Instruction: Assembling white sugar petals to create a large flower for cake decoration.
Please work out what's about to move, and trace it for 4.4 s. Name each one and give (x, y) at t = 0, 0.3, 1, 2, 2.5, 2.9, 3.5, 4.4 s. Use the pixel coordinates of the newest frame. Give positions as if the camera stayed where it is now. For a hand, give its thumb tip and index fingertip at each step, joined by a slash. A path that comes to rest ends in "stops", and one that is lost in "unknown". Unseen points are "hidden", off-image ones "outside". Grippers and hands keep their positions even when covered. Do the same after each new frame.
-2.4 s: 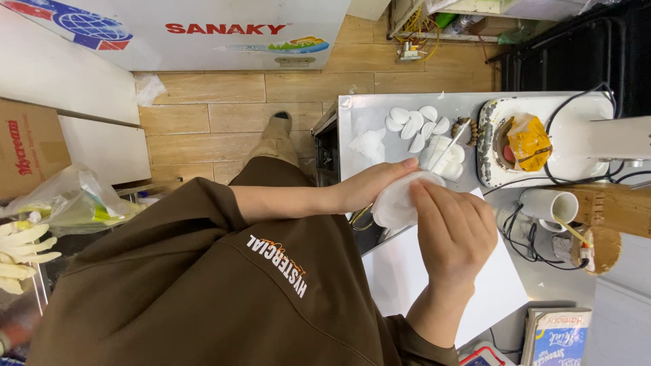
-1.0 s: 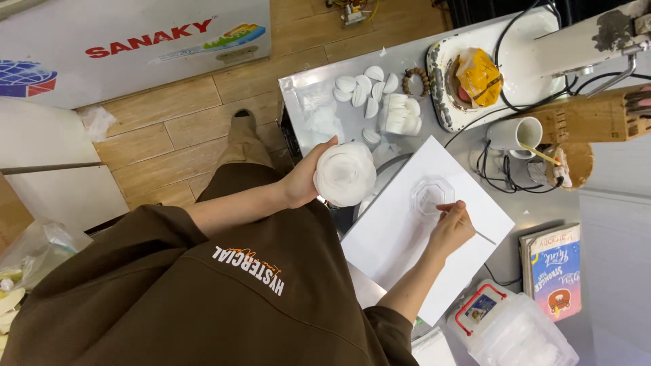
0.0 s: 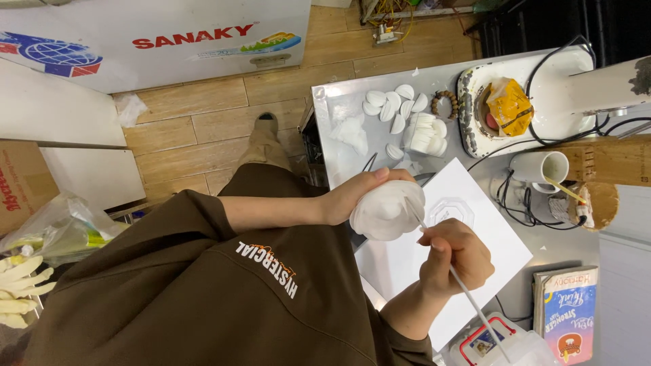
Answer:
white sugar flower: (388, 209) (387, 203) (384, 203) (335, 155) (314, 156) (327, 158) (369, 162) (365, 165)
thin white-handled brush: (459, 282) (453, 287) (441, 278) (347, 198) (322, 205) (327, 211) (358, 206) (352, 204)
thin white sugar petal: hidden hidden hidden hidden hidden (376, 151) (406, 166) (378, 148)
left hand: (387, 167)/(417, 197) (376, 164)/(414, 189) (370, 165)/(410, 188) (328, 116)/(363, 146) (303, 119)/(337, 140) (317, 122)/(348, 141) (356, 129)/(380, 149) (360, 130)/(388, 147)
right hand: (444, 238)/(434, 237) (442, 247)/(422, 240) (437, 250)/(417, 230) (371, 168)/(378, 165) (359, 145)/(372, 131) (380, 148)/(386, 140) (414, 179)/(426, 183) (382, 160)/(382, 154)

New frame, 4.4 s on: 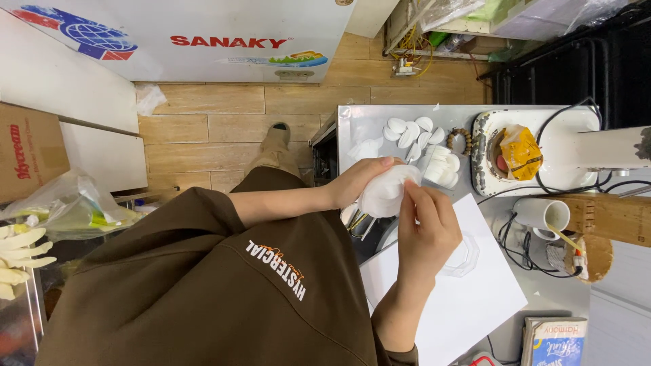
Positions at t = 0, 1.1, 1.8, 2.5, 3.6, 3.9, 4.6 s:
white sugar flower: (388, 191) (404, 206) (398, 209) (412, 229) (395, 198) (374, 160) (356, 168)
thin white-handled brush: (370, 226) (416, 264) (482, 280) (462, 315) (457, 265) (408, 173) (387, 184)
left hand: (388, 158)/(411, 177) (391, 171)/(418, 188) (386, 165)/(425, 193) (409, 200)/(436, 216) (395, 157)/(439, 186) (368, 121)/(414, 150) (349, 133)/(390, 156)
right hand: (409, 189)/(410, 184) (414, 242)/(431, 230) (480, 272)/(472, 274) (463, 322)/(463, 292) (455, 250)/(456, 235) (404, 163)/(419, 151) (383, 165)/(391, 161)

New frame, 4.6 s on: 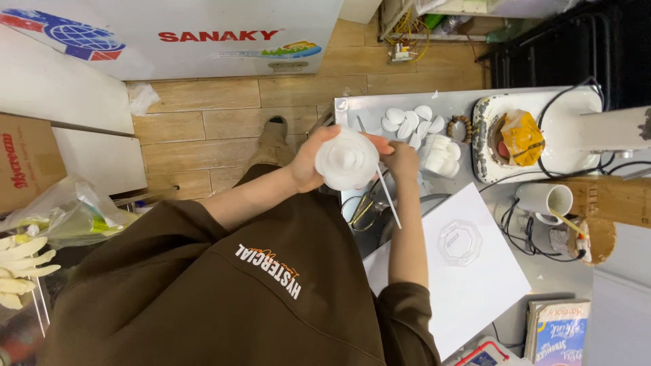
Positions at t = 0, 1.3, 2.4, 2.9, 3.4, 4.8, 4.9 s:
white sugar flower: (347, 160) (379, 173) (394, 189) (385, 215) (403, 215) (410, 202) (411, 204)
thin white-handled brush: (379, 174) (355, 207) (428, 208) (483, 265) (476, 297) (438, 294) (434, 288)
left hand: (337, 124)/(382, 145) (380, 154)/(406, 150) (386, 156)/(410, 173) (396, 197)/(395, 208) (401, 226)/(416, 195) (408, 216)/(420, 181) (410, 219)/(423, 182)
right hand: (379, 154)/(387, 149) (401, 171)/(402, 162) (426, 201)/(433, 182) (486, 257)/(480, 260) (492, 316)/(491, 298) (435, 290)/(435, 275) (437, 285)/(434, 270)

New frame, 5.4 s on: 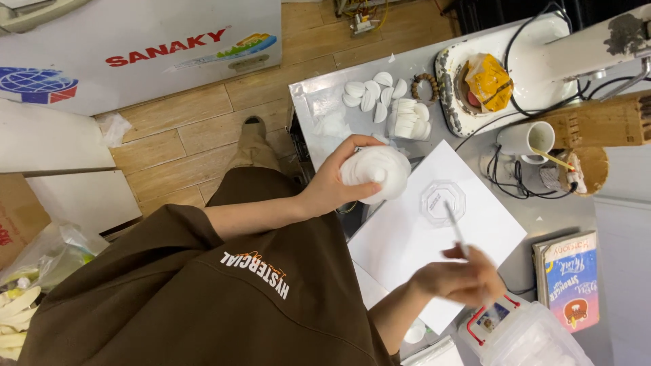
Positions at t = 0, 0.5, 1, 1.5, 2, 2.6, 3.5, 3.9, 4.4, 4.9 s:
white sugar flower: (375, 174) (376, 177) (383, 194) (382, 183) (353, 162) (305, 160) (354, 162) stops
thin white-handled brush: (461, 242) (474, 231) (454, 269) (427, 258) (383, 217) (271, 186) (365, 131) stops
thin white sugar petal: hidden hidden hidden hidden hidden (355, 137) (369, 156) (363, 151) stops
left hand: (378, 189)/(380, 149) (379, 195)/(375, 150) (384, 210)/(394, 170) (382, 200)/(390, 160) (343, 163)/(360, 149) (302, 152)/(316, 151) (358, 174)/(361, 151) (358, 173)/(361, 150) (357, 173)/(360, 149) (360, 178)/(364, 149)
right hand: (484, 281)/(470, 268) (478, 223)/(469, 225) (459, 284)/(461, 258) (420, 259)/(422, 240) (377, 189)/(383, 177) (359, 143)/(364, 130) (383, 160)/(387, 158) (373, 163)/(369, 154) (365, 165)/(362, 154) (369, 166)/(362, 151)

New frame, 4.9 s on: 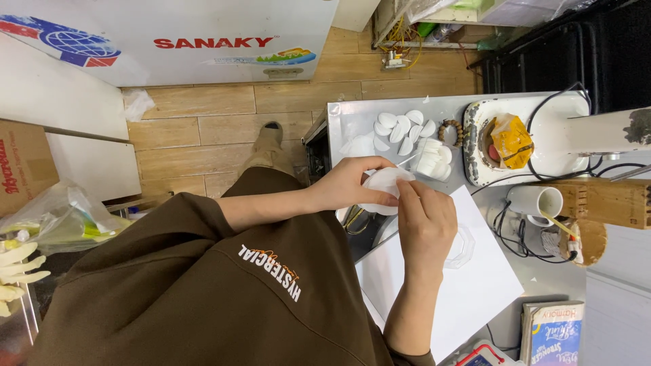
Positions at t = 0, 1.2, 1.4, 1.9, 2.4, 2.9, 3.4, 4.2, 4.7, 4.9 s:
white sugar flower: (387, 189) (392, 179) (399, 176) (395, 191) (384, 185) (398, 207) (399, 211) (384, 180) (348, 146) (338, 155)
thin white-handled brush: (403, 163) (339, 205) (353, 215) (367, 236) (479, 262) (474, 317) (457, 286) (437, 238) (362, 182) (353, 193)
left hand: (393, 204)/(399, 178) (394, 183)/(398, 168) (400, 176)/(403, 162) (393, 189)/(402, 187) (386, 184)/(390, 171) (397, 217)/(409, 187) (400, 228)/(418, 195) (380, 180)/(394, 166) (344, 153)/(357, 139) (335, 158)/(346, 146)
right hand: (404, 195)/(403, 180) (421, 201)/(431, 195) (357, 197)/(384, 187) (375, 206)/(380, 204) (486, 259)/(474, 259) (485, 316)/(475, 285) (444, 258)/(442, 240) (428, 225)/(434, 225) (368, 156)/(373, 146) (352, 152)/(363, 150)

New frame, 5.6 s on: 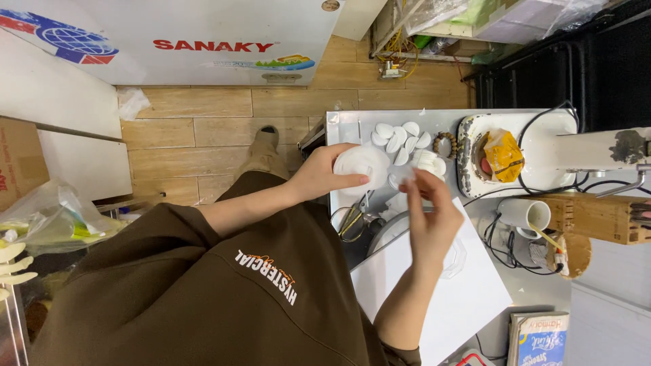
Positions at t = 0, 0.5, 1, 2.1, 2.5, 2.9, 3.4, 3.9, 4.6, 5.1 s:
white sugar flower: (362, 170) (367, 170) (368, 171) (394, 192) (393, 201) (391, 203) (403, 218) (404, 222) (402, 207) (372, 173)
thin white-handled brush: (367, 199) (368, 202) (368, 203) (386, 228) (480, 280) (470, 271) (473, 311) (453, 286) (444, 291) (374, 219)
thin white sugar petal: (401, 177) (383, 175) (383, 173) hidden hidden hidden hidden hidden hidden hidden
left hand: (365, 181)/(367, 158) (371, 184)/(373, 153) (374, 186)/(378, 154) (396, 199)/(400, 183) (394, 208)/(398, 189) (394, 212)/(398, 190) (404, 227)/(411, 197) (405, 235)/(414, 203) (402, 218)/(409, 185) (369, 173)/(380, 161)
right hand: (409, 181)/(413, 173) (391, 175)/(396, 175) (388, 178)/(390, 172) (381, 200)/(390, 188) (496, 289)/(481, 276) (479, 267)/(470, 267) (490, 322)/(482, 299) (450, 271)/(445, 252) (437, 270)/(434, 256) (389, 193)/(406, 172)

